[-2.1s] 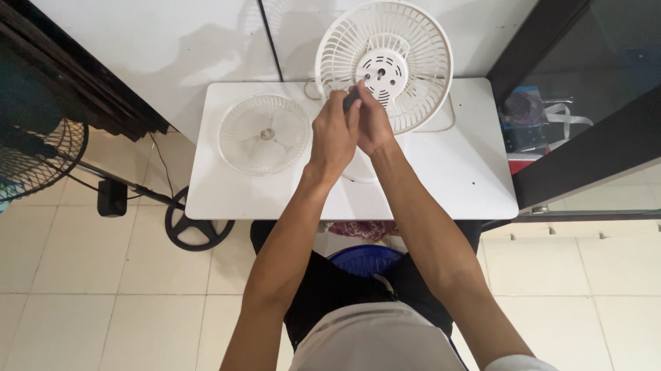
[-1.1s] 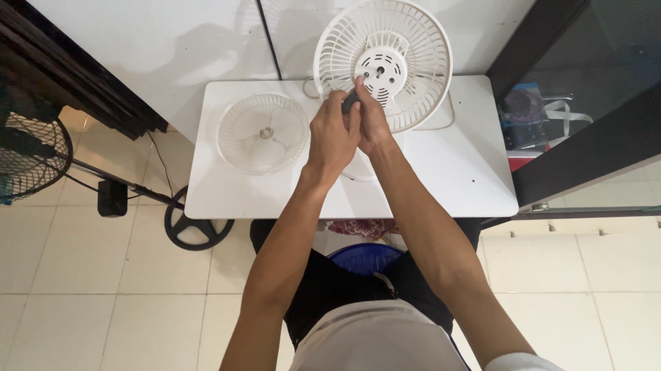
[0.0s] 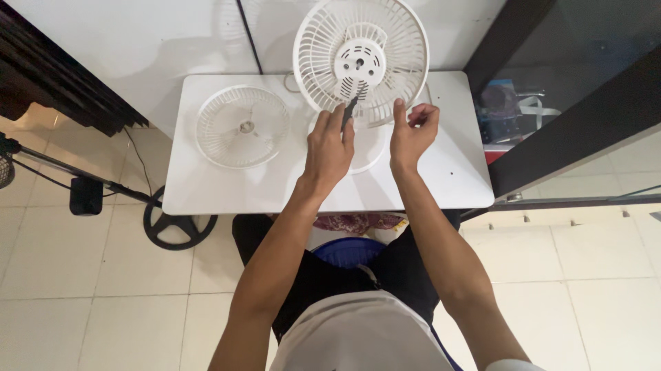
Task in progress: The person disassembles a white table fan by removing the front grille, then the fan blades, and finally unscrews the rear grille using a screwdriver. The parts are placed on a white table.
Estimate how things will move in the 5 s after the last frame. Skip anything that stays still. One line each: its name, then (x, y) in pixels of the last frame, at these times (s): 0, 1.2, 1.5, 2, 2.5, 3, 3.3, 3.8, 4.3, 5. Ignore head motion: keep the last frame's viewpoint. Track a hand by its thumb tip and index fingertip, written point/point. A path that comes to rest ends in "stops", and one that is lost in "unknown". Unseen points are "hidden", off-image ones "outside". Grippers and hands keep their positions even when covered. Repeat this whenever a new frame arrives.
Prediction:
black-handled screwdriver: (349, 110) (366, 91) (371, 86) (370, 86) (370, 85) (369, 82) (367, 85) (370, 86) (371, 89) (377, 92)
left hand: (350, 123)/(343, 103) (360, 115)/(361, 89) (365, 107)/(367, 87) (367, 95)/(360, 98) (377, 89)/(366, 95) (368, 78)/(371, 103) (369, 90)/(354, 78) (371, 103)/(359, 92) (375, 98)/(364, 94) (378, 113)/(377, 96)
right hand: (398, 101)/(412, 110) (390, 97)/(392, 85) (390, 99)/(390, 86) (390, 99)/(392, 87) (390, 98)/(390, 87) (389, 98)/(390, 86) (389, 98)/(389, 87) (391, 101)/(380, 104) (377, 88)/(363, 93) (381, 82)/(376, 95)

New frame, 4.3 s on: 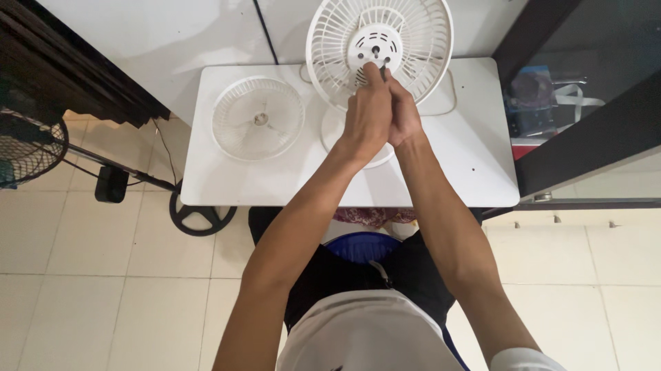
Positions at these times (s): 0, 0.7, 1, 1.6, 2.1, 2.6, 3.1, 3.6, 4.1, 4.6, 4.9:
left hand: (385, 83)/(374, 79) (388, 99)/(387, 81) (384, 99)/(385, 75) (389, 85)/(383, 77) (391, 79)/(380, 84) (379, 70)/(368, 88) (376, 72)/(364, 92) (385, 75)/(368, 93) (393, 86)/(372, 82) (389, 89)/(374, 87) (386, 84)/(373, 87)
right hand: (389, 72)/(374, 78) (394, 65)/(388, 79) (440, 68)/(445, 74) (431, 69)/(432, 62) (429, 72)/(430, 63) (429, 73)/(432, 65) (427, 78)/(432, 71) (389, 76)/(378, 81) (386, 69)/(375, 70) stops

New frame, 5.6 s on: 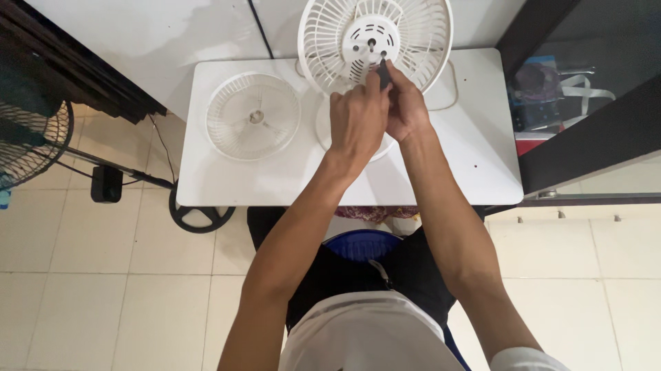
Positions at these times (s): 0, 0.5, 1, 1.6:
left hand: (388, 88)/(375, 75) (380, 95)/(384, 85) (389, 88)/(379, 92) (394, 86)/(380, 77)

